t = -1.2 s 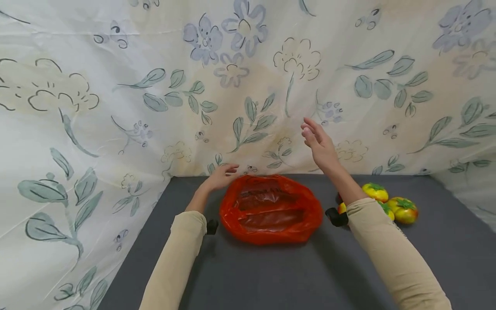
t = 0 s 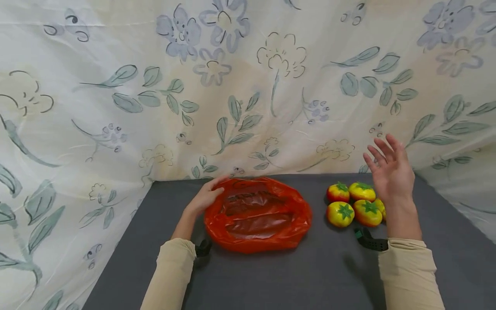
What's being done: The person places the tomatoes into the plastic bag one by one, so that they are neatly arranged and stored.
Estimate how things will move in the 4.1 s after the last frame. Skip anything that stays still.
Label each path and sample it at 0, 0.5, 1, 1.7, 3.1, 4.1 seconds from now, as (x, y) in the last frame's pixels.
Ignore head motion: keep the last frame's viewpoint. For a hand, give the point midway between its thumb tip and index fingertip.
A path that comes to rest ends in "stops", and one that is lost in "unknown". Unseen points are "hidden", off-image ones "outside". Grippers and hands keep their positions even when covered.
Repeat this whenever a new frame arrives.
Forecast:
yellow-red tomato: (380, 208) (380, 208) (380, 208) (380, 208) (392, 204) (383, 177)
right hand: (394, 139) (412, 155) (423, 170) (407, 184) (399, 195) (391, 168)

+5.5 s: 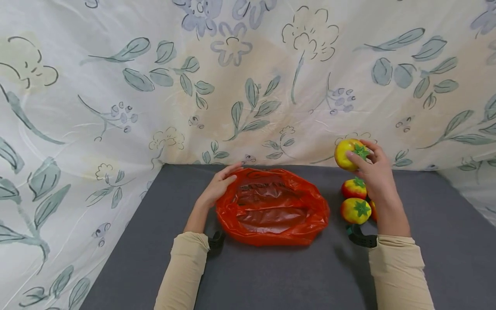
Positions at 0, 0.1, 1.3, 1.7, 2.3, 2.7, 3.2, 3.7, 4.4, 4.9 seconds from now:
yellow-red tomato: (351, 155) (348, 155) (300, 163) (278, 172) (261, 188) (258, 190) (251, 192) stops
left hand: (241, 170) (241, 170) (241, 171) (241, 171) (241, 172) (244, 177) stops
right hand: (357, 144) (354, 144) (303, 155) (279, 165) (260, 182) (256, 184) (250, 184) (249, 183) (250, 189) (254, 181)

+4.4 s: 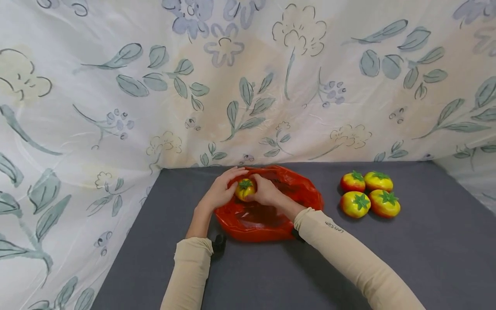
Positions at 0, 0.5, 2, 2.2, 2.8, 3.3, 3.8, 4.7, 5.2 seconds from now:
right hand: (249, 188) (252, 180) (359, 134) (370, 133) (401, 142) (412, 151) (411, 161) (385, 172) (386, 174)

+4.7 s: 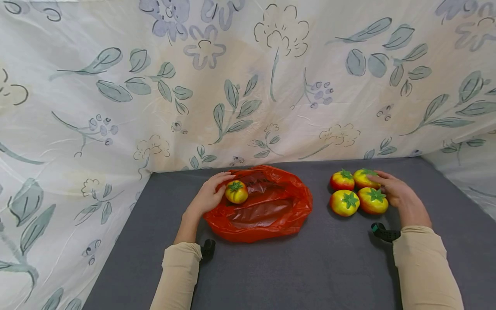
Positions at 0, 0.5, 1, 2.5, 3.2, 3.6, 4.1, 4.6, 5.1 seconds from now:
yellow-red tomato: (367, 179) (367, 179) hidden (339, 144) (319, 144) (315, 146) (299, 151) (285, 156) (270, 166)

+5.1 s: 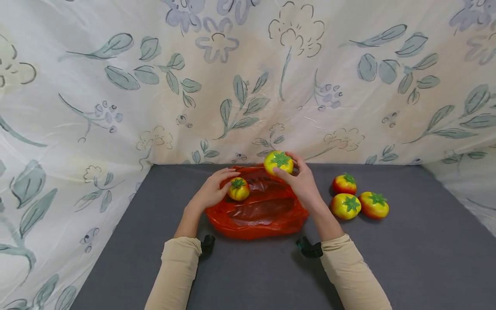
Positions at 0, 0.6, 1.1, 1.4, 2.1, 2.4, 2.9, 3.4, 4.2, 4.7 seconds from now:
yellow-red tomato: (279, 164) (257, 181) (244, 197) (241, 205) (237, 212) stops
right hand: (282, 160) (257, 177) (244, 193) (240, 201) (239, 209) (239, 209) (240, 207) (241, 207) (264, 186) (285, 169)

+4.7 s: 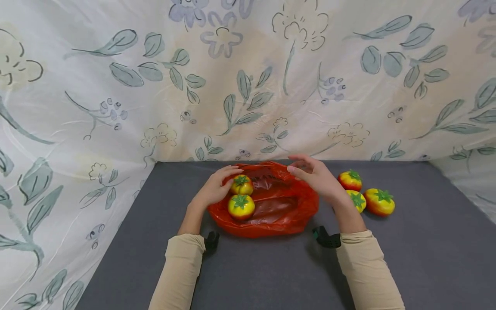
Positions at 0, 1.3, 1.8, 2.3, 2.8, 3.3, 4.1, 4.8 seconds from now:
right hand: (290, 164) (356, 146) (377, 152) (392, 159) (391, 168) (388, 175) (379, 181) (379, 187)

